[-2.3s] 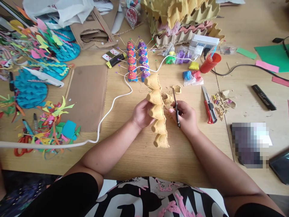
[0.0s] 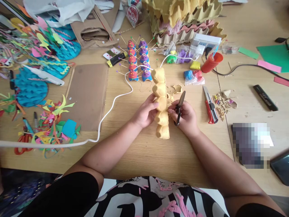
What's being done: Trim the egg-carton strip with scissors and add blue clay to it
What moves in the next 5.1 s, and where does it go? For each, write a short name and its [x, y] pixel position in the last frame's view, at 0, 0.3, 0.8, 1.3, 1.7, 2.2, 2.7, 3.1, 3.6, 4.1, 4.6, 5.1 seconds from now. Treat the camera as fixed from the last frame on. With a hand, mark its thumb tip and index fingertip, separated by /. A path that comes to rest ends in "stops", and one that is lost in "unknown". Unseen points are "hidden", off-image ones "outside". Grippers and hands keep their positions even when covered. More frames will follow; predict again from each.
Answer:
yellow egg-carton strip: [161, 104] [157, 102] [156, 100] [154, 100] [152, 98] [151, 98] [151, 98] [151, 97] [154, 98] stops
black-handled scissors: [179, 108] [172, 110] [170, 110] [171, 109] [171, 109] [170, 109] [170, 109] [170, 109] [173, 108] [171, 108] [172, 108] [174, 108]
left hand: [159, 102]/[161, 91] [152, 98]/[156, 88] [151, 98]/[153, 84] [148, 98]/[153, 86] [145, 94]/[150, 84] [143, 92]/[149, 84] [144, 92]/[150, 84] [144, 93]/[149, 83] [145, 92]/[151, 86] [147, 93]/[153, 86] [146, 92]/[152, 86] [145, 92]/[154, 88]

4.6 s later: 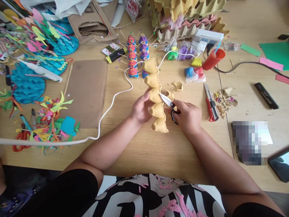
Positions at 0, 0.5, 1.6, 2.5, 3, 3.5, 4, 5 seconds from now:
yellow egg-carton strip: [155, 96] [155, 96] [146, 88] [145, 87] [147, 87] [148, 88] [149, 88] [164, 100]
black-handled scissors: [172, 105] [175, 106] [168, 109] [169, 108] [170, 109] [170, 108] [170, 108] [179, 106]
left hand: [146, 89]/[153, 82] [145, 89]/[154, 85] [137, 83]/[147, 80] [136, 83]/[146, 82] [137, 82]/[147, 82] [141, 85]/[146, 79] [141, 86]/[147, 78] [159, 95]/[163, 87]
right hand: [170, 107]/[171, 104] [167, 106]/[171, 104] [167, 110]/[167, 105] [166, 109]/[169, 108] [169, 109]/[169, 107] [166, 110]/[167, 107] [167, 109]/[169, 107] [168, 108]/[171, 110]

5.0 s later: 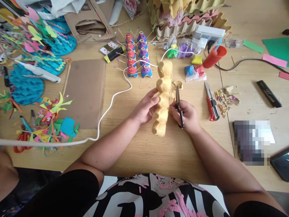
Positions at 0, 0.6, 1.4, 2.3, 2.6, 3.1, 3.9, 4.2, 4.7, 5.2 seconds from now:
yellow egg-carton strip: [163, 99] [150, 90] [151, 88] [150, 90] [151, 89] [152, 91] [153, 91] [157, 95] [168, 99] [174, 101]
black-handled scissors: [179, 106] [169, 109] [169, 107] [169, 107] [169, 107] [169, 108] [171, 108] [178, 104] [183, 100] [189, 98]
left hand: [159, 95]/[162, 87] [143, 84]/[148, 75] [146, 83]/[142, 75] [141, 85]/[147, 78] [141, 84]/[149, 79] [140, 84]/[149, 79] [143, 85]/[152, 80] [150, 88]/[158, 85] [165, 102]/[165, 88] [163, 99]/[167, 91]
right hand: [167, 108]/[171, 110] [167, 112]/[168, 109] [169, 111]/[170, 110] [165, 111]/[167, 111] [164, 110]/[168, 110] [165, 111]/[167, 108] [162, 109]/[169, 112] [167, 106]/[172, 107] [174, 101]/[174, 100] [180, 99]/[179, 98]

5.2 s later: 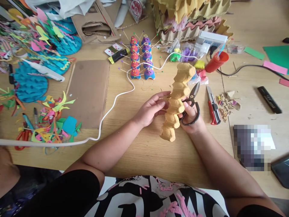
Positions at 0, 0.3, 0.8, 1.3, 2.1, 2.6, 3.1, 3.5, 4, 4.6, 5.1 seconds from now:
yellow egg-carton strip: [176, 104] [175, 104] [170, 108] [168, 109] [180, 106] [168, 110] [155, 98] [144, 88] [143, 79] [134, 79] [134, 79]
black-handled scissors: [191, 101] [189, 101] [185, 103] [184, 103] [191, 106] [185, 104] [189, 102] [183, 105] [183, 105] [170, 110] [169, 110]
left hand: [166, 102]/[169, 94] [169, 107]/[169, 95] [162, 99]/[165, 98] [162, 96]/[160, 102] [173, 117]/[171, 93] [175, 130]/[173, 97] unknown
right hand: [183, 102]/[181, 101] [181, 103]/[180, 101] [176, 107]/[175, 104] [175, 108]/[174, 104] [185, 102]/[182, 111] [175, 108]/[175, 107] [191, 96]/[182, 97] [167, 111]/[175, 101] [172, 107]/[175, 103] [164, 113]/[169, 108] [165, 113]/[168, 109]

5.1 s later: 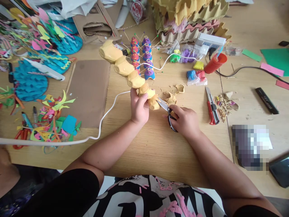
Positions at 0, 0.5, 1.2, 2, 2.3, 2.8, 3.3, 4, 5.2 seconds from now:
yellow egg-carton strip: [134, 78] [138, 78] [146, 78] [146, 79] [155, 81] [163, 87] [163, 89] [162, 90] [165, 90]
black-handled scissors: [169, 110] [175, 107] [171, 108] [172, 109] [178, 107] stops
left hand: [147, 93]/[142, 83] [150, 94]/[145, 84] [158, 99]/[153, 81] [158, 99]/[153, 84] [162, 103]/[160, 90] [163, 108]/[165, 95] [162, 106]/[165, 95] [160, 104]/[165, 96] [164, 108]/[167, 96]
right hand: [165, 113]/[168, 109] [168, 108]/[172, 107] [168, 114]/[169, 108] [168, 112]/[169, 109] [169, 110]/[173, 106] [175, 107]/[176, 103] [175, 105]/[177, 103] [176, 105]/[177, 104] [173, 107]/[176, 104]

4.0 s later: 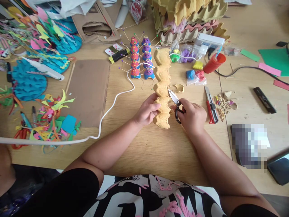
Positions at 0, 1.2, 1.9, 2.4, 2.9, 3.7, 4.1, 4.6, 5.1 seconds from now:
yellow egg-carton strip: [162, 90] [164, 89] [164, 89] [168, 91] [169, 93] [168, 93] [169, 93] [174, 96] [174, 97]
black-handled scissors: [177, 103] [177, 104] [178, 104] [181, 102] [182, 100] [184, 102] [181, 102] [186, 101] [186, 101]
left hand: [160, 103]/[165, 95] [164, 107]/[166, 96] [165, 107]/[166, 96] [167, 112]/[168, 98] [166, 111]/[169, 98] [166, 109]/[169, 98] [166, 109]/[170, 98] [174, 118]/[172, 102] [174, 119]/[173, 102]
right hand: [176, 105]/[177, 103] [172, 106]/[176, 103] [172, 105]/[176, 104] [173, 103]/[179, 101] [177, 102]/[181, 100] [174, 102]/[178, 102] [173, 104]/[179, 101] [177, 102]/[182, 99] [177, 102]/[181, 100]

